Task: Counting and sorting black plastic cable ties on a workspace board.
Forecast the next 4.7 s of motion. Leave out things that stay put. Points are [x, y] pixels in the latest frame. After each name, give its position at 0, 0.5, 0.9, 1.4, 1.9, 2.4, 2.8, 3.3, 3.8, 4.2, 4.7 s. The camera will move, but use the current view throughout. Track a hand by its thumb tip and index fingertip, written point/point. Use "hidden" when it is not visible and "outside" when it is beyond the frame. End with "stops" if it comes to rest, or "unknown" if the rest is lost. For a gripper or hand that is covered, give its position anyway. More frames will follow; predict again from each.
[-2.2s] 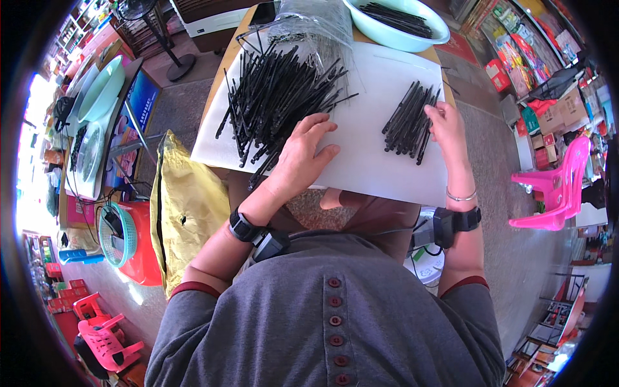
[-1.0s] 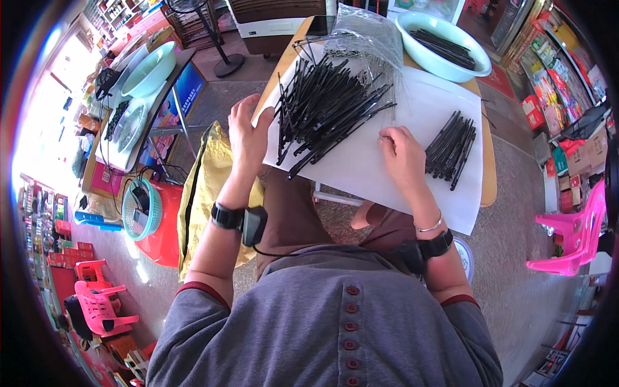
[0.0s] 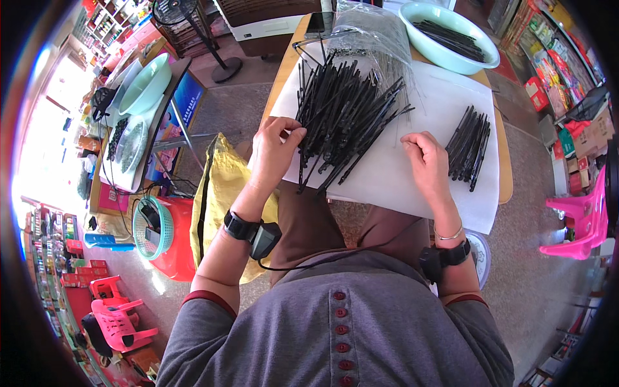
black hinged rod: hidden hidden [289, 126] [387, 150] [389, 103] [380, 97] [389, 105] stops
thin silver wire: hidden hidden hidden hidden hidden hidden [427, 123] [440, 121] [449, 145] [423, 117] [430, 116]
left hand: [299, 130]/[292, 123] [297, 135]/[294, 125] [283, 138]/[280, 126] [381, 182]/[384, 167] [395, 141]/[395, 137] [390, 139]/[391, 133] [391, 143]/[392, 136] [390, 143]/[391, 136] [391, 150]/[393, 136] stops
right hand: [410, 144]/[408, 140] [404, 141]/[403, 140] [404, 141]/[402, 137] [393, 155]/[388, 157] [414, 87]/[422, 86] [431, 89]/[435, 93] [429, 140]/[427, 136] [447, 139]/[440, 135] [462, 138]/[454, 135] [422, 122]/[421, 122] [430, 117]/[432, 116]

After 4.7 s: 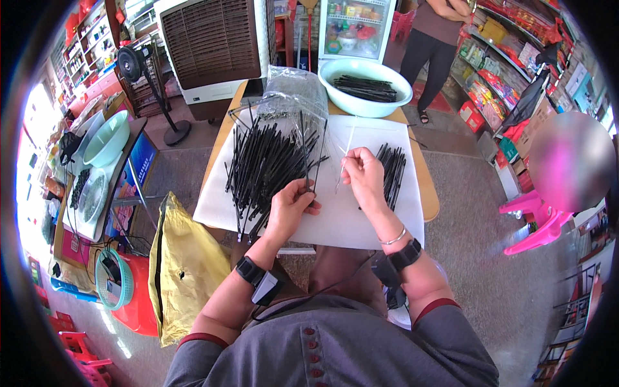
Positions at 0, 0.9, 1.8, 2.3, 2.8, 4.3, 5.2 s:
black hinged rod: [307, 161] [310, 158] [310, 159] [321, 167] [324, 170] [320, 176] [309, 181]
thin silver wire: [344, 160] [345, 163] [340, 173] [354, 176] [341, 179] [344, 183] [340, 179]
left hand: [311, 193]/[313, 183] [312, 195]/[315, 183] [314, 194]/[316, 182] [319, 199]/[325, 183] [319, 202]/[325, 188] [323, 205]/[324, 202] [324, 203]/[328, 198]
right hand: [344, 160]/[346, 159] [343, 177]/[343, 180] [342, 179]/[342, 182] [347, 186]/[347, 184] [345, 181]/[342, 179] [335, 191]/[333, 185] [332, 188]/[336, 189]

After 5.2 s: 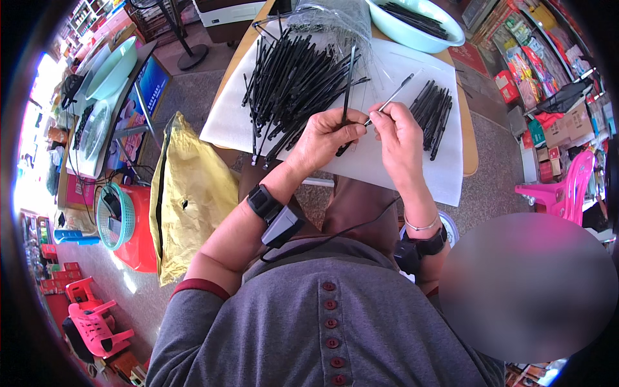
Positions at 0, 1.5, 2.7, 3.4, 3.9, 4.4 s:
black hinged rod: hidden hidden hidden [287, 87] [351, 92] [357, 100]
thin silver wire: hidden hidden hidden hidden [388, 109] [417, 116]
left hand: [361, 130]/[366, 125] [313, 140]/[316, 131] [297, 156]/[289, 155] [287, 124]/[291, 117] [344, 131]/[351, 128] [349, 140]/[356, 132]
right hand: [375, 113]/[378, 115] [357, 110]/[354, 104] [331, 144]/[324, 138] [379, 104]/[389, 104] [383, 140]/[385, 130] [407, 122]/[404, 120]

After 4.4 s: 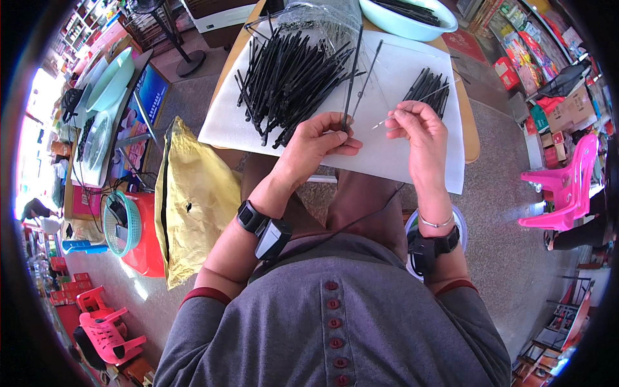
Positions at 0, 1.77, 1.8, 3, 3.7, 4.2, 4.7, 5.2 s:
black hinged rod: [349, 92] [360, 90] [359, 90] [370, 96] [343, 105] [337, 99] [349, 96] [364, 87]
thin silver wire: [411, 104] [372, 114] [372, 115] [377, 115] [376, 115] [380, 116] [383, 103] hidden
left hand: [344, 133]/[351, 125] [352, 128]/[359, 111] [352, 127]/[359, 110] [355, 135]/[367, 120] [342, 128]/[339, 127] [360, 122]/[357, 125] [365, 117]/[366, 114] [371, 117]/[367, 112]
right hand: [401, 111]/[398, 108] [387, 101]/[383, 99] [387, 101]/[383, 99] [382, 102]/[377, 99] [374, 110]/[369, 103] [377, 116]/[372, 114] [384, 101]/[380, 100] [378, 84]/[377, 85]

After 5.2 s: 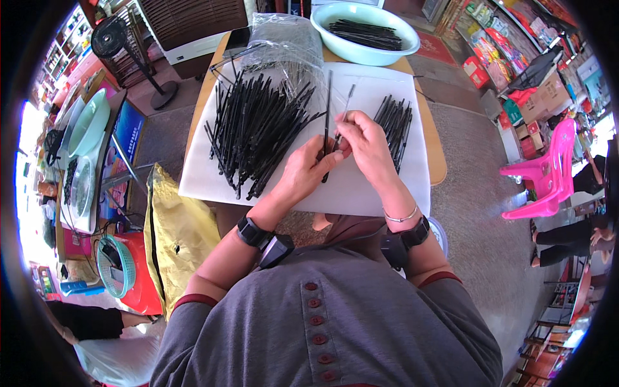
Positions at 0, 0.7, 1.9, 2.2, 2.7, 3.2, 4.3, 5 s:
black hinged rod: hidden hidden [268, 126] [301, 128] [318, 124] [303, 119] [309, 120] [316, 125]
thin silver wire: hidden hidden hidden hidden hidden [350, 111] [377, 120] [355, 127]
left hand: [336, 156]/[333, 151] [331, 174]/[333, 167] [264, 155]/[273, 145] [300, 164]/[306, 149] [320, 153]/[322, 140] [311, 150]/[312, 134] [312, 157]/[314, 148] [316, 164]/[318, 145]
right hand: [340, 125]/[340, 125] [341, 122]/[338, 110] [341, 113]/[350, 109] [341, 106]/[349, 110] [346, 90]/[350, 89] [358, 126]/[359, 124] [392, 117]/[380, 115] [364, 119]/[361, 116]

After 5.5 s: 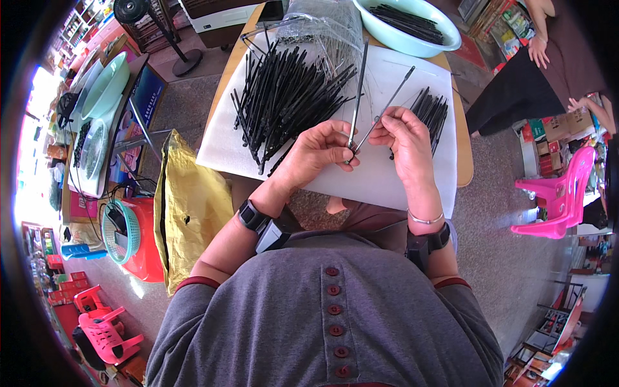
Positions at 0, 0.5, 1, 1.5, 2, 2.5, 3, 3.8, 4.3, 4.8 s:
black hinged rod: [356, 111] [359, 111] [361, 114] [354, 109] [356, 111] [356, 115] [343, 111] [322, 135] [335, 128] [427, 134]
thin silver wire: [381, 121] [376, 126] [373, 130] [370, 130] [368, 135] [390, 106] [388, 125] [377, 123] hidden hidden
left hand: [349, 152]/[354, 132] [349, 157]/[354, 136] [349, 159]/[356, 138] [348, 156]/[353, 135] [348, 159]/[353, 135] [348, 154]/[350, 140] [349, 146]/[346, 143] [354, 145]/[359, 134] [359, 152]/[362, 137] [363, 159]/[368, 146]
right hand: [388, 116]/[383, 115] [386, 119]/[379, 117] [381, 118]/[373, 118] [378, 120]/[370, 112] [377, 118]/[370, 114] [384, 114]/[378, 109] [381, 133]/[376, 121] [373, 127]/[368, 125] [366, 116]/[365, 117] [428, 115]/[434, 112]

